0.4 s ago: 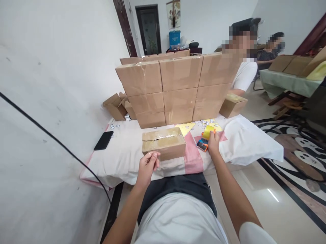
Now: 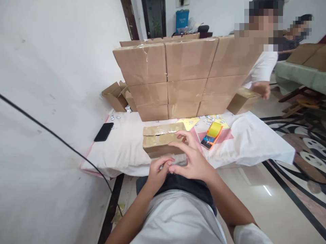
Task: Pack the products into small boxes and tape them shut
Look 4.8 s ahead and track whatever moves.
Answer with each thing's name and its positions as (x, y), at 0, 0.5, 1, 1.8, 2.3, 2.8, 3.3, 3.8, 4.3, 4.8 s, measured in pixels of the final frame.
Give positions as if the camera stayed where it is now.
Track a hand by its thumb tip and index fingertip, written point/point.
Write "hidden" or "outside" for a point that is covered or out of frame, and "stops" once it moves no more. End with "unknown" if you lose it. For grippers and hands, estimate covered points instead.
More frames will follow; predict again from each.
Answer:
small white label sticker: hidden hidden hidden hidden hidden (222, 119) (229, 114) (185, 144) (184, 142) (182, 144)
left hand: (171, 161)/(173, 165) (159, 155)/(145, 140) (165, 156)/(162, 142) (193, 174)/(198, 168) (195, 174)/(201, 170) (194, 176)/(200, 173) (180, 164)/(185, 161) (153, 140)/(153, 134) stops
right hand: (172, 161)/(172, 150) (156, 126)/(158, 128) (194, 106)/(196, 103) (216, 118)/(218, 117) (220, 118)/(218, 120) (223, 119)/(224, 120) (229, 113)/(232, 117) (186, 142)/(186, 145) (183, 142)/(184, 141) (182, 149)/(180, 138)

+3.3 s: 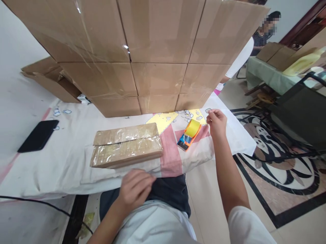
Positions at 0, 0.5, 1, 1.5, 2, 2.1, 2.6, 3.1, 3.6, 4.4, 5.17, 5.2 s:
small cardboard box with taped flaps: (127, 146) (128, 140) (127, 139) (126, 139) (124, 139) (124, 140) (126, 139) (126, 139) (124, 139) stops
small white label sticker: (208, 110) (156, 151) (156, 146) (154, 148) (152, 150) (152, 150) (151, 148) (148, 148) (134, 164) (133, 164) (135, 163) (135, 163)
left hand: (148, 180)/(155, 176) (109, 151)/(113, 140) (110, 153)/(112, 140) (111, 153)/(113, 140) (109, 153)/(111, 141) (109, 153)/(111, 142) (110, 153)/(111, 141) (111, 152)/(112, 139) (141, 167)/(121, 154) (137, 167)/(118, 155) stops
right hand: (209, 110)/(211, 115) (158, 149)/(159, 151) (156, 147)/(158, 144) (154, 155)/(153, 141) (152, 162)/(149, 147) (153, 158)/(150, 147) (154, 150)/(153, 148) (151, 151)/(150, 145) (134, 163)/(143, 146) stops

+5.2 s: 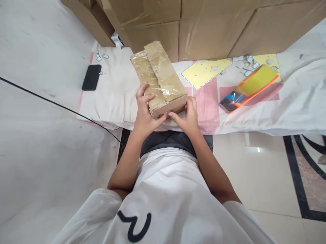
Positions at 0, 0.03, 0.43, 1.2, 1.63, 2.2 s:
small cardboard box with taped flaps: (159, 80) (159, 80) (159, 82) outside outside outside
small white label sticker: (168, 114) (168, 114) (168, 113) hidden hidden outside
right hand: (168, 112)/(178, 99) (168, 112)/(179, 99) (171, 108)/(178, 98) outside outside outside

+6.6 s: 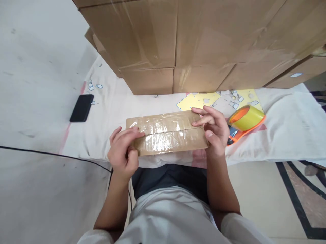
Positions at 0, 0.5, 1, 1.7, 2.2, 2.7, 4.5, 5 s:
small cardboard box with notched flaps: (167, 133) (164, 132) (165, 132) (162, 132) (168, 148) (163, 150) stops
orange and blue tape dispenser with yellow roll: (245, 123) (245, 123) (245, 123) (239, 126) (279, 180) (256, 206) (303, 196) outside
strip of clear tape: hidden hidden hidden hidden hidden hidden (224, 221) outside
left hand: (136, 145)/(139, 129) (163, 150)/(157, 132) (166, 151)/(155, 134) (162, 150)/(153, 136) (173, 174)/(165, 162) (239, 223)/(232, 216) (219, 225)/(208, 224) (212, 240)/(203, 237)
right hand: (196, 129)/(206, 101) (196, 130)/(204, 104) (202, 133)/(202, 117) (241, 117)/(246, 115) outside/(305, 181) outside/(261, 183) outside/(318, 178) unknown

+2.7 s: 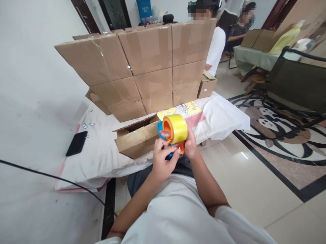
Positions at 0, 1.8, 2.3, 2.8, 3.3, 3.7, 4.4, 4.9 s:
orange and blue tape dispenser with yellow roll: (173, 134) (197, 129) (200, 125) (195, 130) (194, 139) (197, 142) (193, 148) (190, 147)
strip of clear tape: hidden (178, 158) (174, 160) (173, 163) (176, 172) (177, 178) hidden hidden
left hand: (177, 150)/(178, 152) (178, 164)/(177, 172) (170, 165)/(170, 173) (170, 175)/(172, 181) (171, 182)/(174, 183) (174, 187)/(163, 151) (189, 176)/(189, 183) (188, 174)/(186, 180)
right hand: (187, 139)/(175, 127) (201, 124)/(198, 121) (204, 125)/(197, 118) (201, 128)/(193, 126) (208, 128)/(197, 132) (212, 128)/(198, 126) (210, 130)/(193, 131) (204, 129)/(190, 132)

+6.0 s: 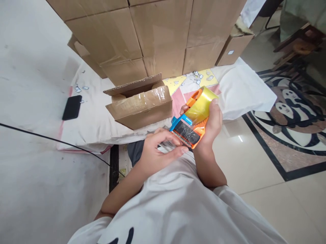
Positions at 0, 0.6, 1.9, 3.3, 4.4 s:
orange and blue tape dispenser with yellow roll: (195, 117) (191, 119) (194, 114) (195, 93) (194, 92)
strip of clear tape: hidden hidden (180, 144) (174, 136) hidden
left hand: (190, 148)/(178, 147) (176, 139)/(177, 151) (183, 136)/(182, 138) (174, 132)/(171, 123) unknown
right hand: (217, 98)/(199, 101) (209, 97)/(193, 103) (211, 96)/(200, 101) (202, 93)/(205, 90) (196, 93)/(196, 95)

